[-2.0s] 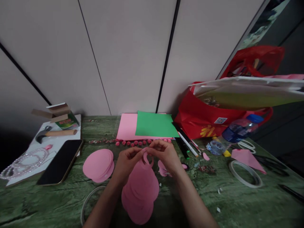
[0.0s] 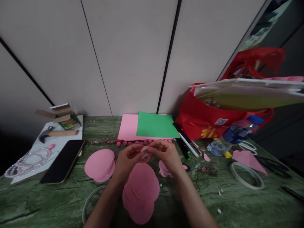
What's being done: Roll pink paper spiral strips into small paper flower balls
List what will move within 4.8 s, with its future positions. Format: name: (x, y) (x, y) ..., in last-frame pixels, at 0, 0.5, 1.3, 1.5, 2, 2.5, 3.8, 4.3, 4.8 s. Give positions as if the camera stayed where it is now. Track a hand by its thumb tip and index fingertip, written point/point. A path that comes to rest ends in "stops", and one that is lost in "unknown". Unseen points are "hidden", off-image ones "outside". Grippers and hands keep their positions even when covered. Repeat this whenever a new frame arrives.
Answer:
left hand: (146, 154)/(144, 147) (145, 152)/(146, 148) (146, 155)/(144, 148) (146, 157)/(144, 147) (146, 160)/(145, 145) (146, 157)/(146, 145) (145, 151)/(146, 146) (146, 152)/(147, 150) (147, 151)/(148, 152)

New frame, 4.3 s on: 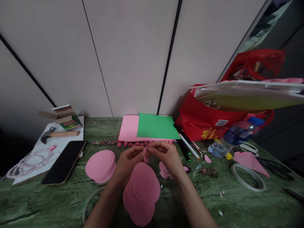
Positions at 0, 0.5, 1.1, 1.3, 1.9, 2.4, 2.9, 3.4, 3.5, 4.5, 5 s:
left hand: (147, 152)/(148, 151) (147, 152)/(149, 153) (146, 152)/(148, 152) (147, 153)/(148, 152) (149, 156)/(149, 151) (146, 152)/(148, 150) (147, 153)/(147, 154) (145, 151)/(146, 152) (146, 152)/(147, 152) (146, 152)/(147, 153) (141, 148)/(140, 149)
right hand: (149, 149)/(149, 148) (149, 150)/(150, 149) (148, 151)/(149, 148) (147, 151)/(148, 148) (148, 150)/(150, 149) (149, 148)/(147, 145) (148, 151)/(151, 149) (149, 149)/(148, 146) (149, 150)/(149, 146) (145, 156)/(148, 150) (143, 156)/(146, 150)

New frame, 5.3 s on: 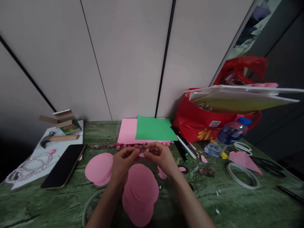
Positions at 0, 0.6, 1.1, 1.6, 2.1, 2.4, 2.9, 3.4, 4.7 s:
left hand: (140, 150)/(140, 151) (147, 157)/(145, 154) (142, 152)/(141, 154) (143, 155)/(143, 156) (145, 156)/(144, 152) (144, 156)/(142, 152) (144, 155)/(141, 145) (143, 153)/(142, 149) (143, 154)/(143, 151)
right hand: (144, 154)/(146, 149) (145, 152)/(147, 147) (142, 156)/(142, 151) (143, 157)/(142, 155) (142, 155)/(144, 153) (142, 155)/(143, 153) (142, 152)/(141, 152) (143, 152)/(142, 150) (144, 153)/(143, 150)

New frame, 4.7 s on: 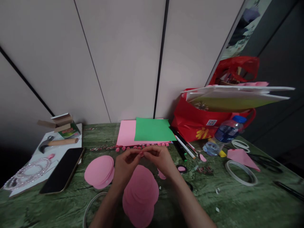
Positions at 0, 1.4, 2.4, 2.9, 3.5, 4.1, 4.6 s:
right hand: (143, 154)/(142, 152) (143, 154)/(140, 154) (143, 156)/(138, 156) (143, 156)/(140, 158) (143, 154)/(140, 155) (140, 155)/(138, 156) (142, 153)/(140, 153)

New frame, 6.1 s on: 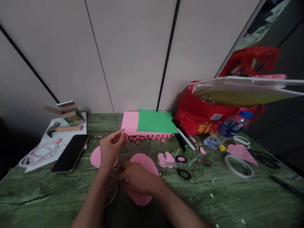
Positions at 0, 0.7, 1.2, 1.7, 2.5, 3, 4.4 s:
pink paper spiral strip: (123, 134) (130, 136) (130, 135) (128, 135) (128, 135) (125, 134) (119, 134)
thin white tape roll: (107, 191) (137, 149) (136, 145) (136, 147) (136, 147) (134, 147) (130, 142)
black-handled scissors: (177, 165) (177, 165) (177, 165) (177, 165) (181, 169) (175, 115) (167, 131)
left hand: (127, 135)/(125, 129) (134, 137)/(133, 132) (133, 136)/(131, 130) (132, 136)/(129, 131) (132, 136)/(130, 131) (129, 135)/(127, 131) (120, 133)/(116, 129)
right hand: (122, 182)/(116, 185) (139, 156)/(138, 149) (140, 146)/(137, 138) (187, 169)/(178, 155) (189, 167)/(180, 161) (180, 135)/(180, 131) (165, 139)/(160, 125)

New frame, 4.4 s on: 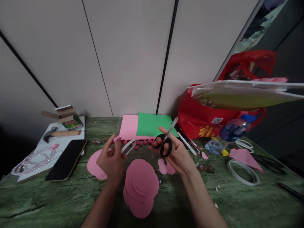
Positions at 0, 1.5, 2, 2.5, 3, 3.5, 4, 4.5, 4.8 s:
pink paper spiral strip: (117, 139) (118, 141) (121, 141) (122, 141) (123, 140) (129, 143) (134, 145) (139, 148) (139, 148)
thin white tape roll: (129, 148) (130, 147) (131, 148) (132, 148) (130, 150) (134, 157) (135, 161) stops
black-handled scissors: (167, 137) (142, 158) (143, 159) (145, 160) (166, 148) (168, 163) (170, 169) stops
left hand: (118, 139)/(114, 134) (119, 142)/(116, 135) (121, 143)/(118, 136) (122, 143)/(120, 136) (124, 143)/(124, 136) (130, 148)/(132, 141) (131, 153)/(135, 154) (138, 148)/(142, 144) (138, 148)/(142, 145)
right hand: (165, 145)/(160, 130) (139, 166)/(138, 154) (139, 167)/(138, 157) (140, 164)/(142, 161) (161, 153)/(163, 148) (173, 166)/(167, 161) (167, 155)/(165, 155) (162, 156)/(162, 157) (162, 156)/(161, 158)

